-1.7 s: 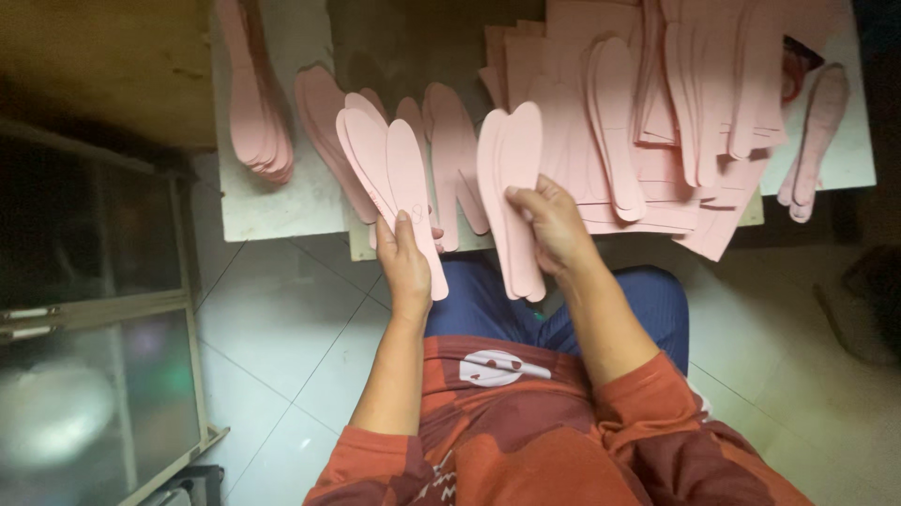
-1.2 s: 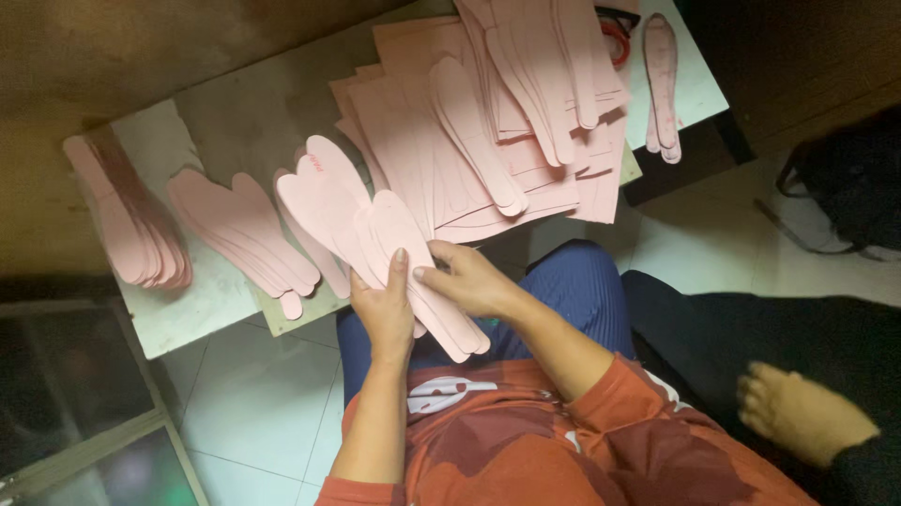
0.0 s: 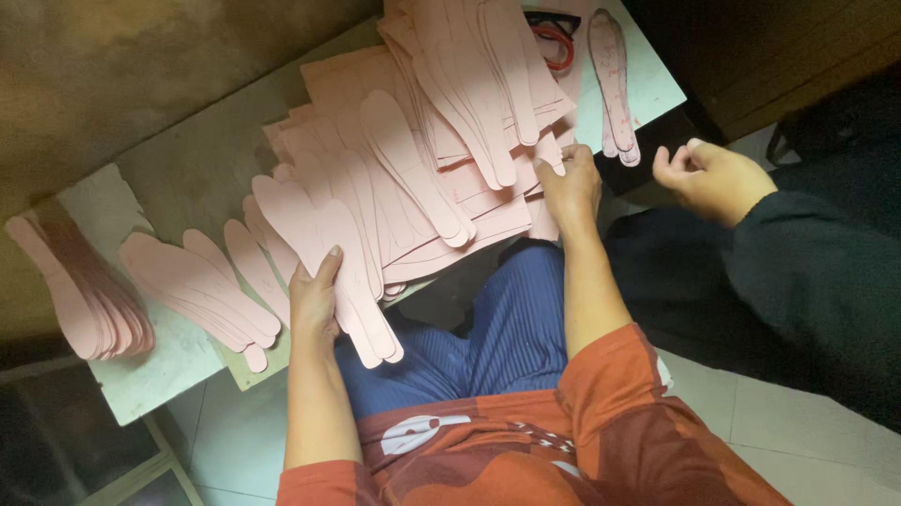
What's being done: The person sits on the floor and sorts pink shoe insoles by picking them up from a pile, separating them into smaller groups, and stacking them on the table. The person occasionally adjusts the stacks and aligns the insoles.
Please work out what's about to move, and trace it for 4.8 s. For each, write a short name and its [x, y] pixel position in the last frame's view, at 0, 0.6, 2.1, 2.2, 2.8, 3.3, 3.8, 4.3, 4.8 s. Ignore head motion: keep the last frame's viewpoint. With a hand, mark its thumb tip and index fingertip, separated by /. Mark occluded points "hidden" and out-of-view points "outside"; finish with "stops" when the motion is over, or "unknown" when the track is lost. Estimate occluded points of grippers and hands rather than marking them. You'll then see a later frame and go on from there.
bunch of pink insoles: [327, 256] [325, 267] [259, 299] [258, 300] [151, 338] [61, 417] [71, 417] stops
stack of pink sheets with insoles: [429, 152] [433, 153] [365, 173] [365, 171] [258, 196] [151, 263] [154, 272] [163, 274] [163, 276]
left hand: [337, 249]/[334, 241] [334, 256]/[330, 246] [276, 299]/[268, 279] [275, 297]/[270, 278] [177, 354]/[174, 332] [92, 432]/[79, 404] [100, 430]/[91, 402] stops
right hand: [539, 167]/[566, 157] [545, 152]/[554, 141] [460, 222]/[449, 211] [462, 220]/[453, 209] [380, 236]/[371, 234] [298, 271]/[291, 270] [301, 272]/[297, 274] [306, 276]/[300, 270] [302, 278]/[294, 265]

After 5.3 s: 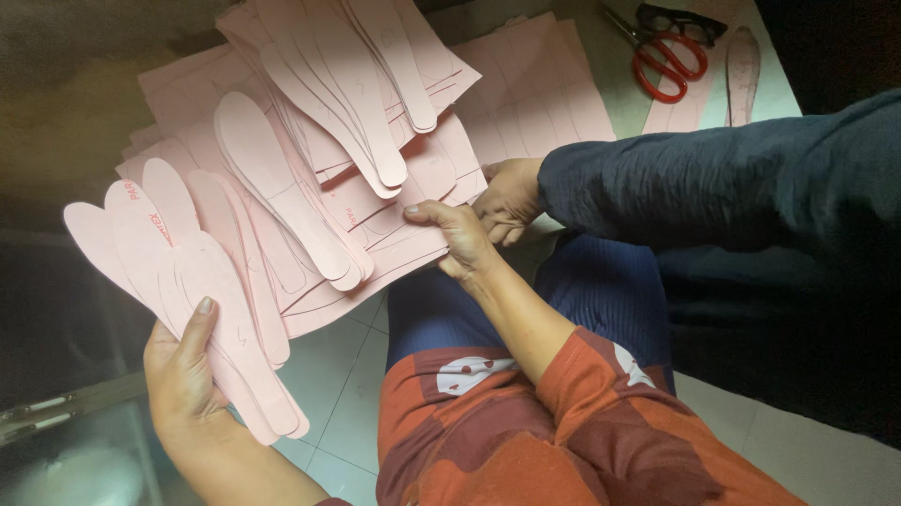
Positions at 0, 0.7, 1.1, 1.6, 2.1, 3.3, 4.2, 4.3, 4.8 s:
bunch of pink insoles: [186, 284] [184, 284] [184, 287] [183, 288] [187, 285] [186, 285] [206, 273] [245, 249] [417, 201]
stack of pink sheets with insoles: [317, 166] [322, 167] [320, 170] [321, 170] [324, 168] [321, 167] [343, 158] [379, 150] [529, 141]
left hand: [208, 304]/[199, 281] [212, 304]/[198, 282] [211, 306]/[200, 285] [211, 308]/[200, 286] [217, 308]/[201, 280] [214, 305]/[200, 280] [233, 292]/[222, 270] [268, 269]/[259, 250] [431, 205]/[424, 199]
right hand: [413, 210]/[403, 199] [411, 212]/[402, 208] [413, 214]/[403, 209] [412, 212]/[402, 203] [416, 213]/[407, 205] [415, 212]/[405, 205] [433, 207]/[426, 190] [466, 201]/[457, 185] [588, 200]/[613, 181]

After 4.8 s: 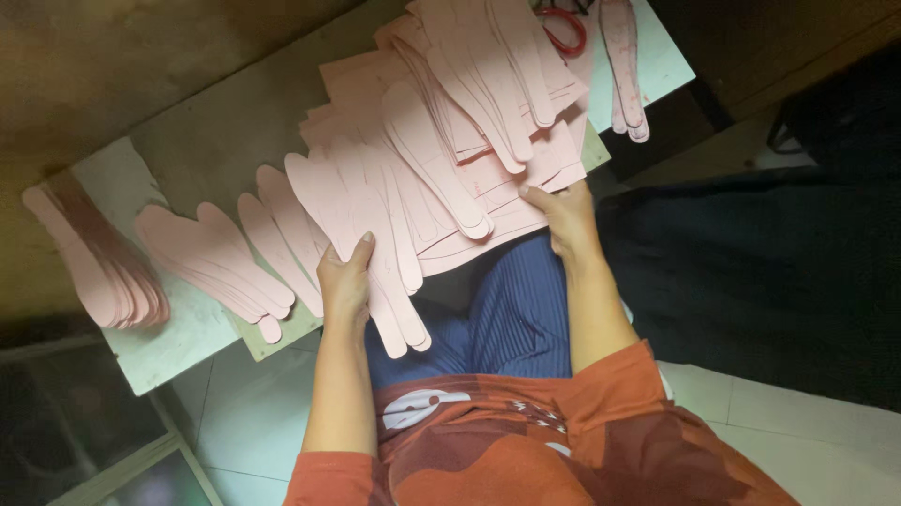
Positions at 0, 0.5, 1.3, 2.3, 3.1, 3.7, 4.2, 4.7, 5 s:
bunch of pink insoles: [355, 232] [343, 243] [291, 226] [314, 188] [329, 202] [334, 201] [333, 198] [335, 202] [305, 200]
stack of pink sheets with insoles: [453, 143] [438, 150] [431, 139] [420, 109] [423, 120] [422, 116] [419, 114] [418, 99] [407, 95]
left hand: [368, 234]/[363, 227] [356, 241]/[351, 235] [305, 227]/[303, 219] [328, 188]/[322, 184] [347, 205]/[338, 206] [349, 198]/[342, 197] [348, 198]/[342, 197] [352, 199]/[345, 200] [326, 204]/[319, 202]
right hand: [525, 190]/[547, 163] [554, 183]/[566, 169] [532, 145]/[514, 122] [490, 122]/[484, 117] [484, 158]/[531, 123] [500, 127]/[524, 113] [482, 109]/[506, 93] [481, 104]/[500, 74] [473, 107]/[491, 74]

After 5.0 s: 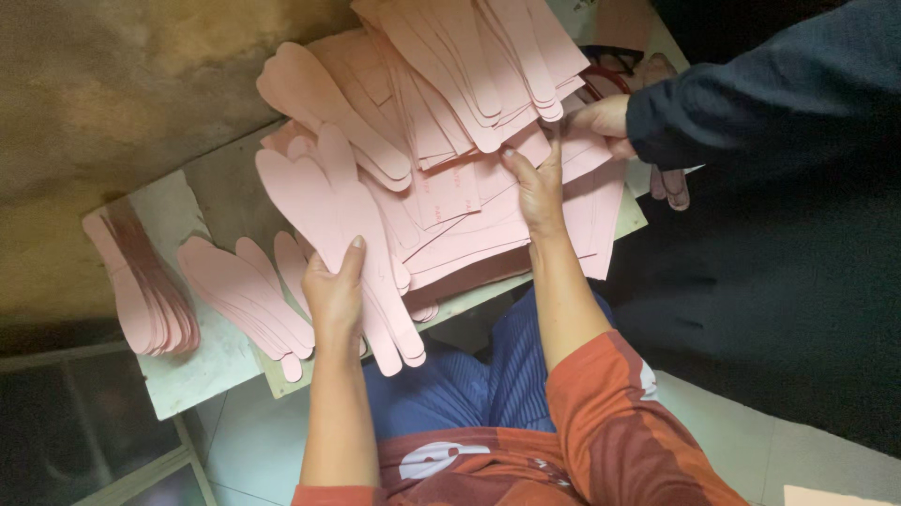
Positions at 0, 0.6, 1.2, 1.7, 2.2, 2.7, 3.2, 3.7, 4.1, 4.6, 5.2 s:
bunch of pink insoles: [338, 233] [231, 274] [199, 295] [200, 294] [202, 291] [207, 284] [348, 256] [348, 255] [322, 286] [248, 337] [206, 406]
stack of pink sheets with insoles: [443, 138] [331, 164] [308, 174] [310, 173] [316, 170] [324, 167] [461, 161] [457, 168] [444, 179] stops
left hand: [358, 239]/[351, 235] [258, 289]/[246, 275] [229, 303]/[214, 289] [230, 304]/[218, 291] [233, 300]/[220, 286] [239, 296]/[226, 282] [369, 265]/[366, 267] [368, 269]/[361, 261] [338, 305]/[342, 280] [287, 352]/[296, 325] [224, 421]/[243, 407]
right hand: [507, 152]/[526, 121] [423, 178]/[442, 138] [400, 181]/[424, 142] [406, 180]/[429, 140] [409, 181]/[433, 142] [417, 183]/[440, 145] [528, 183]/[551, 152] [539, 198]/[563, 182] [378, 325]/[385, 307] [302, 384]/[286, 351] [391, 169]/[417, 143]

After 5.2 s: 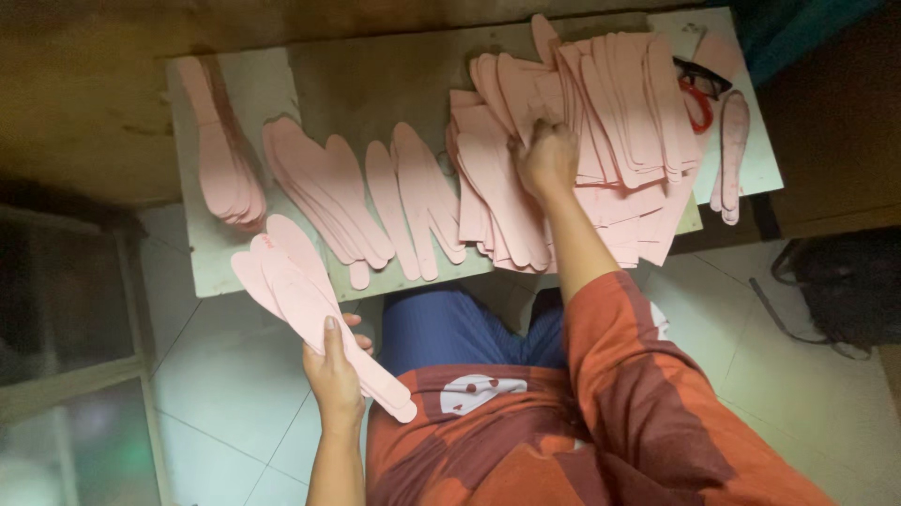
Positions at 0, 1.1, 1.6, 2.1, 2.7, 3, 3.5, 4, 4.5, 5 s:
bunch of pink insoles: [310, 302] [440, 190] [410, 199] [432, 202] [428, 203] [338, 227] [429, 203] [360, 213] [401, 215] [423, 213]
small bunch of pink insoles: hidden hidden [472, 205] [521, 197] [517, 221] [501, 216] [480, 234] [461, 233] [551, 117] [636, 106]
left hand: [328, 319]/[339, 313] [452, 217]/[453, 202] [450, 230]/[436, 220] [445, 232]/[456, 224] [449, 240]/[463, 231] [363, 256]/[376, 249] [437, 230]/[446, 232] [403, 241]/[413, 242] [407, 252]/[429, 249] [430, 245]/[445, 245]
right hand: [510, 141]/[537, 126] [475, 256]/[480, 250] [492, 254]/[488, 260] [512, 249]/[510, 244] [502, 262]/[493, 246] [498, 263]/[494, 249] [487, 288]/[473, 270] [476, 276]/[471, 255] [547, 195]/[539, 184] [614, 152]/[641, 146]

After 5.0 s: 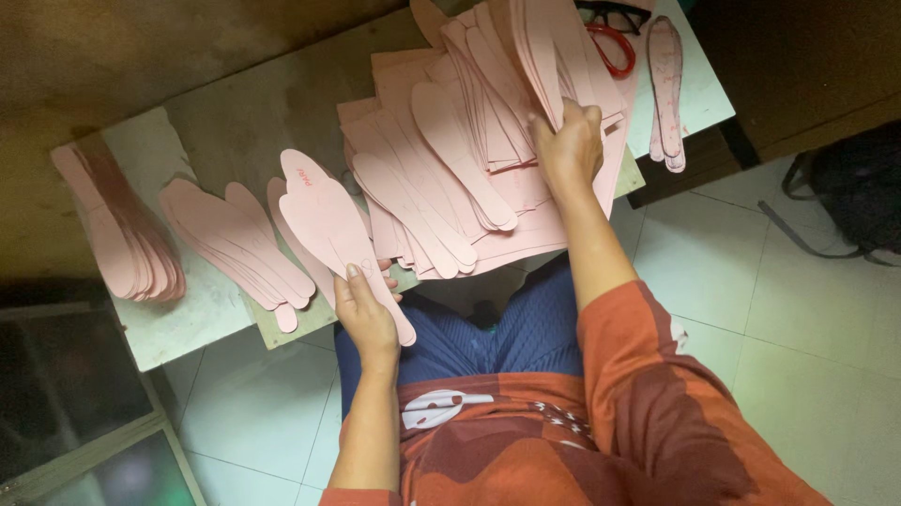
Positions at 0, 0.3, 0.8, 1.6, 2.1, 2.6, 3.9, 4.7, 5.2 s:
bunch of pink insoles: [335, 236] [332, 239] [345, 233] [347, 234] [358, 231] [392, 210] [245, 250] [288, 274] [314, 250]
small bunch of pink insoles: [542, 63] [530, 74] [577, 67] [567, 80] [534, 76] [513, 90] [513, 90] [513, 90] hidden
pair of pink insoles: hidden hidden hidden hidden hidden [449, 230] [303, 214] [351, 290] [493, 168]
left hand: [349, 268]/[370, 261] [343, 272]/[364, 263] [359, 267]/[378, 257] [361, 265]/[378, 255] [372, 269]/[387, 247] [409, 260]/[421, 244] [283, 298]/[259, 285] [322, 312]/[313, 301] [334, 298]/[332, 284]
right hand: [530, 120]/[560, 105] [530, 136]/[544, 128] [575, 105]/[587, 97] [559, 128]/[580, 121] [533, 133]/[559, 93] [441, 231]/[440, 219] [288, 212]/[287, 202] [354, 295]/[352, 287] [496, 181]/[488, 172]

